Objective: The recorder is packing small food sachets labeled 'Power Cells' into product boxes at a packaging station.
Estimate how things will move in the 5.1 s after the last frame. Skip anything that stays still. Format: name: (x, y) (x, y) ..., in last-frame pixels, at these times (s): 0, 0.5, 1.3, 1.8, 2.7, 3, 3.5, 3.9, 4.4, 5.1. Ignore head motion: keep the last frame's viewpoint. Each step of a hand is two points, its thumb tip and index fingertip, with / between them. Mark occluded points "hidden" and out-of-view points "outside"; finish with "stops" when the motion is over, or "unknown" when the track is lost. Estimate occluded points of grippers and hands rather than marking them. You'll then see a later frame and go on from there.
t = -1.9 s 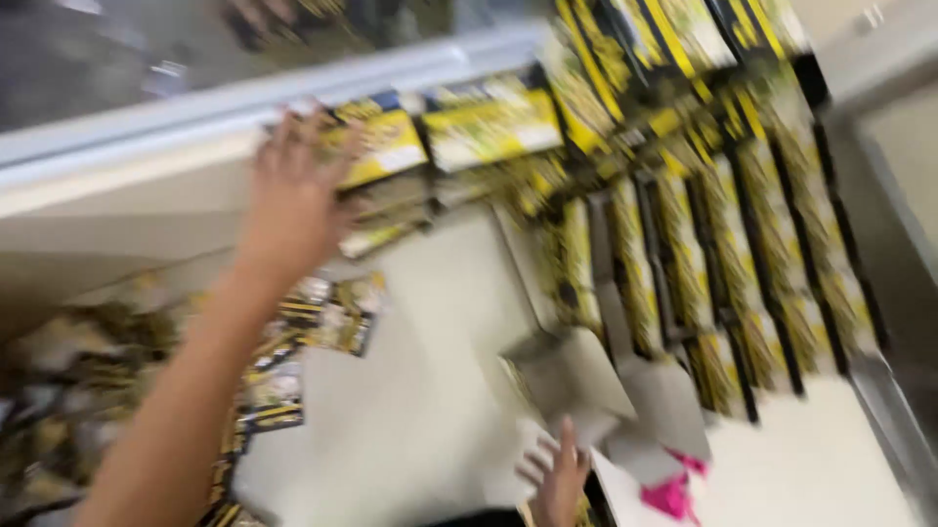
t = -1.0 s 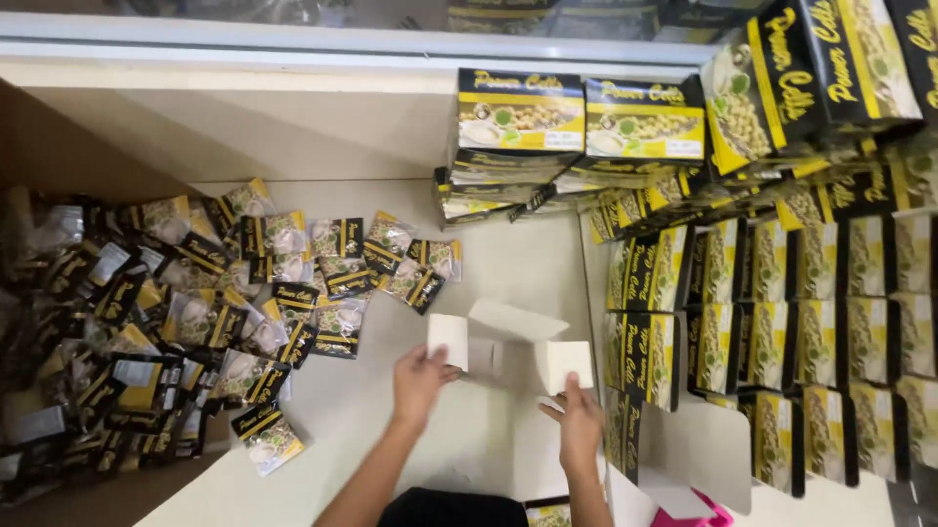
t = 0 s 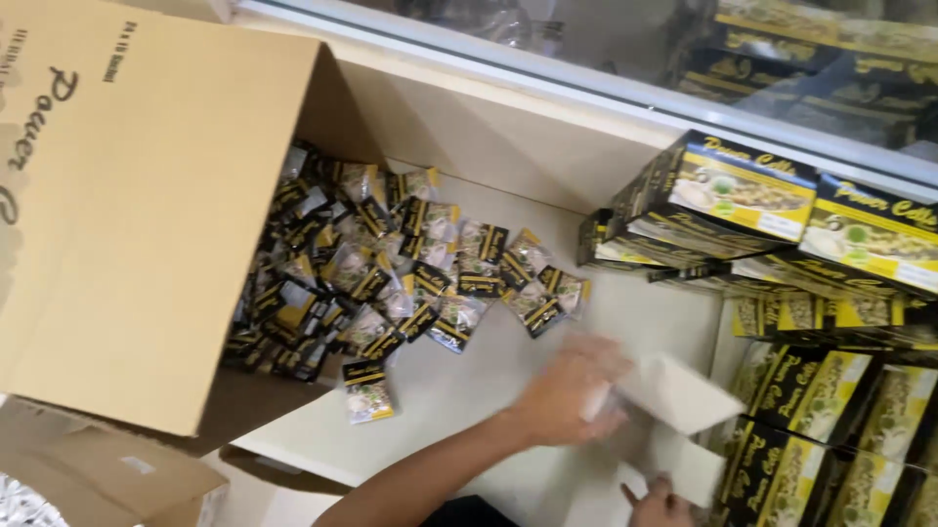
Power Cells sachet: hidden hidden (450, 280) (450, 280) (511, 285) (516, 326) (514, 290) stops
bunch of Power Cells sachets: (374, 315) (374, 260) (466, 336) (423, 322) (410, 351) (401, 358) (398, 355) (403, 355) (427, 345) (450, 331)
left hand: (608, 416)/(614, 356) (418, 303)/(371, 252) (482, 365)/(457, 302) (390, 320)/(384, 290) (417, 374)/(370, 336) (409, 373)/(354, 340) (405, 380)/(382, 339) (385, 353)/(367, 331) (378, 352)/(359, 320) (371, 293)/(349, 274)
right hand: (664, 475)/(665, 472) (517, 482)/(521, 470) (491, 368)/(506, 334) (421, 335)/(457, 297) (499, 278)/(512, 288) (502, 321)/(516, 294) (415, 373)/(420, 338) (397, 360)/(422, 329) (469, 369)/(486, 322) (526, 345)/(569, 327)

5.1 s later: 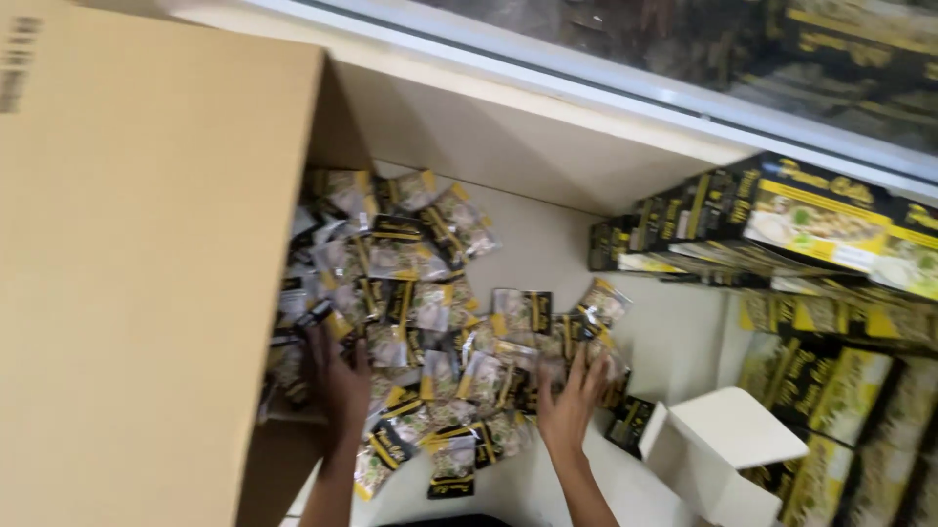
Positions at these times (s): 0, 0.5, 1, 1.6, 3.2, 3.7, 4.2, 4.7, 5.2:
Power Cells sachet: (601, 306) (602, 299) (527, 275) (517, 277) hidden hidden hidden hidden hidden
bunch of Power Cells sachets: (454, 373) (473, 357) (438, 324) (459, 314) (455, 371) stops
Power Cells sachet: hidden hidden hidden hidden hidden hidden (591, 488) (629, 467) hidden
left hand: (355, 343)/(325, 325) (386, 339)/(356, 313) (394, 317)/(353, 281) (463, 252)/(431, 211) unknown
right hand: (536, 370)/(581, 346) (553, 330)/(593, 310) (451, 353)/(465, 306) (481, 310)/(508, 275) unknown

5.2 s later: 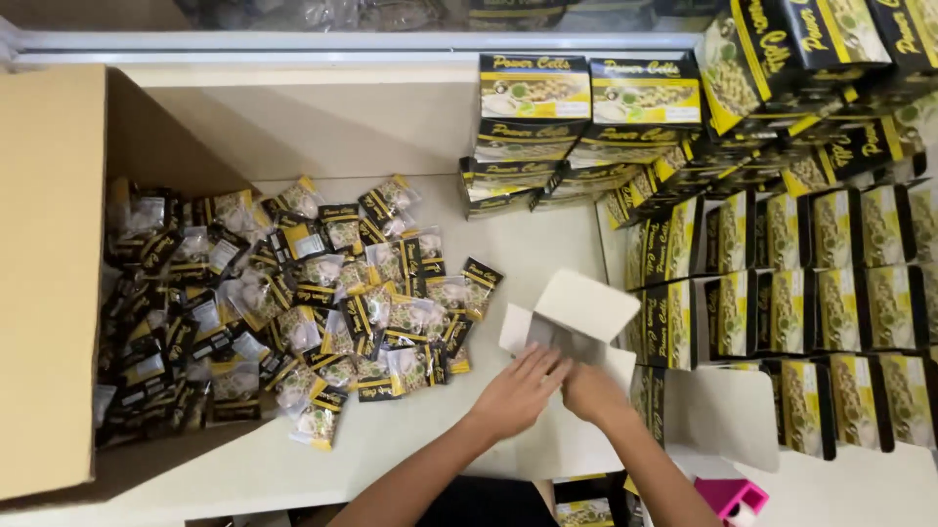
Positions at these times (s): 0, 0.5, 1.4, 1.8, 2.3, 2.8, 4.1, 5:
Power Cells sachet: hidden hidden hidden (418, 332) (432, 345) (407, 328) hidden hidden
Power Cells sachet: hidden hidden (450, 353) (450, 353) (464, 423) (479, 423) (476, 437) (476, 437)
Power Cells sachet: (478, 287) (478, 287) (478, 287) (478, 287) (478, 287) (478, 287) (478, 287) (449, 383)
left hand: (535, 389)/(549, 362) (422, 396)/(404, 370) (542, 384)/(536, 372) (419, 377)/(423, 333) (413, 362)/(419, 339) (399, 344)/(398, 332) (492, 387)/(504, 365) (396, 410)/(403, 380)
right hand: (568, 397)/(563, 381) (443, 338)/(467, 313) (573, 378)/(568, 374) (483, 377)/(476, 365) (470, 431)/(477, 388) (470, 389)/(475, 358) (570, 376)/(565, 372) (452, 384)/(457, 366)

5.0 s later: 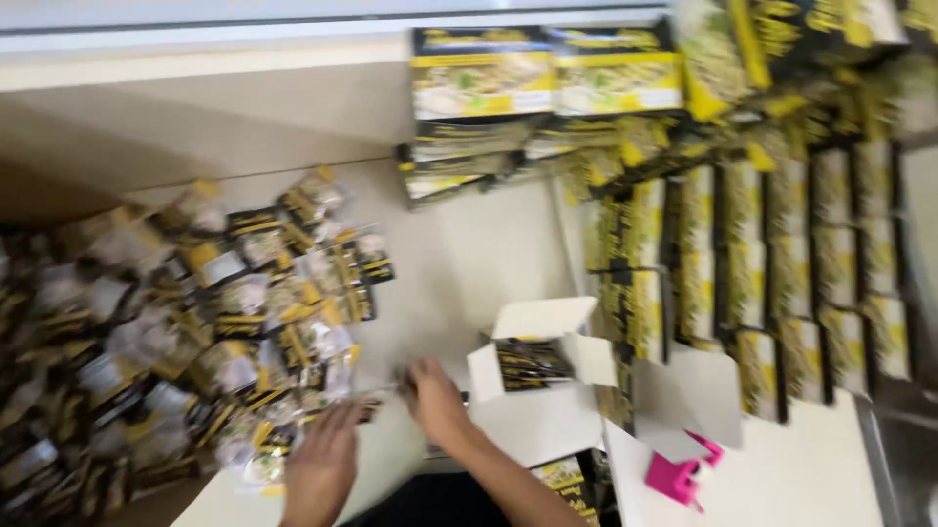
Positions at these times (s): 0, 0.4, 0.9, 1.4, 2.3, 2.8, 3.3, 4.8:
Power Cells box with white-lined flaps: (536, 363) (549, 410) (531, 406) (528, 360) (528, 368) stops
Power Cells sachet: (409, 389) (573, 442) (550, 451) (601, 468) hidden hidden hidden hidden
Power Cells sachet: (346, 411) (524, 408) (533, 448) (516, 355) hidden hidden hidden hidden
Power Cells sachet: hidden (294, 503) (294, 503) (294, 503) (228, 504) outside (494, 437) hidden
Power Cells sachet: hidden (350, 447) (350, 447) (350, 447) (266, 463) (343, 476) (611, 405) hidden
left hand: (354, 434)/(357, 401) (479, 442)/(498, 398) (506, 471)/(525, 437) (517, 393)/(518, 360) outside/(253, 493) outside/(284, 520) (475, 430)/(503, 394) (325, 421)/(313, 389)
right hand: (412, 388)/(415, 367) (559, 444)/(562, 417) (535, 450)/(538, 433) (569, 442)/(570, 421) (321, 467)/(308, 433) (358, 473)/(368, 421) (617, 416)/(618, 395) (381, 413)/(386, 371)

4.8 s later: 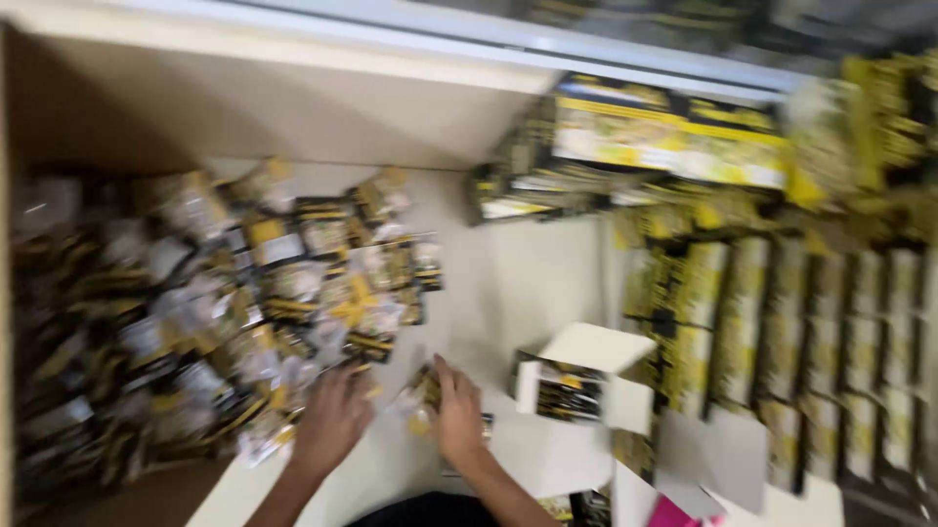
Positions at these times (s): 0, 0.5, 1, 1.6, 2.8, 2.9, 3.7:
Power Cells sachet: (356, 381) (602, 381) hidden hidden hidden hidden hidden
Power Cells sachet: (419, 398) (671, 436) (583, 368) hidden hidden hidden hidden
Power Cells sachet: hidden (399, 325) (399, 325) (373, 350) (583, 372) (578, 371) hidden
Power Cells sachet: hidden (350, 382) (350, 382) (323, 384) (563, 368) (558, 366) hidden
left hand: (371, 405)/(364, 372) (581, 395)/(596, 369) (493, 410)/(492, 379) (342, 407)/(334, 363) (557, 382)/(559, 346) (556, 381)/(556, 344) (483, 454)/(478, 406)
right hand: (426, 405)/(436, 364) (687, 459)/(681, 441) (598, 382)/(590, 367) (386, 375)/(370, 346) (606, 379)/(594, 369) (594, 375)/(590, 372) (562, 419)/(559, 400)

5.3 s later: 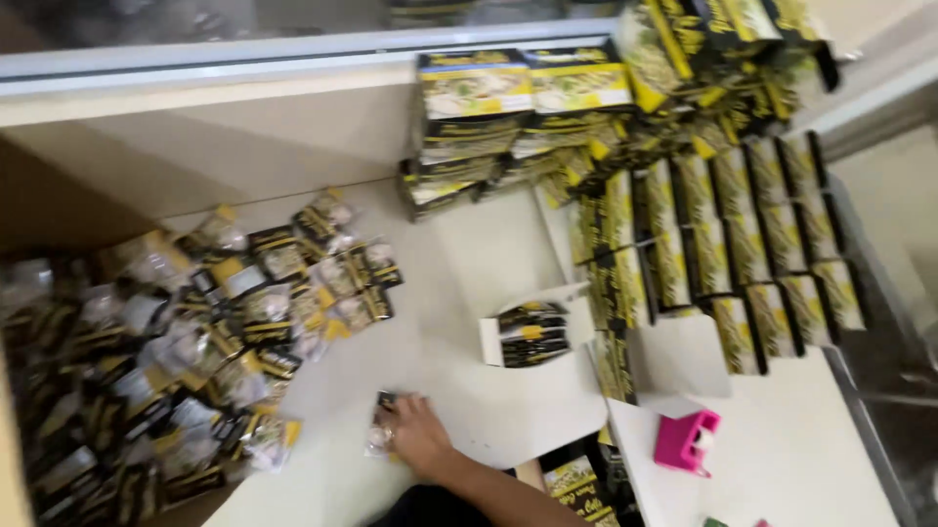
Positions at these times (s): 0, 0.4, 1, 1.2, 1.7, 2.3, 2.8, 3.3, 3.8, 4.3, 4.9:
Power Cells box with white-lined flaps: (533, 332) (533, 332) (550, 341) (516, 355) (501, 370) (489, 374) (503, 375) (500, 377) (505, 373) (503, 365) (501, 357)
Power Cells sachet: (387, 425) (513, 413) (551, 339) (514, 353) hidden hidden hidden hidden hidden hidden hidden
left hand: (62, 460)/(63, 460) (379, 505)/(375, 492) (512, 354)/(502, 342) (471, 355)/(474, 334) (509, 404)/(498, 353) (435, 379)/(461, 384) (443, 377)/(471, 380) (476, 379)/(474, 373) (475, 376)/(475, 372) (473, 377)/(475, 371) (474, 364)/(475, 357)
right hand: (391, 446)/(380, 411) (525, 407)/(527, 406) (530, 363)/(542, 326) (597, 360)/(593, 336) (516, 402)/(518, 362) (473, 372)/(487, 334) (472, 376)/(492, 338) (492, 369)/(508, 340) (480, 373)/(482, 349) (478, 365)/(481, 343) (493, 404)/(489, 379)

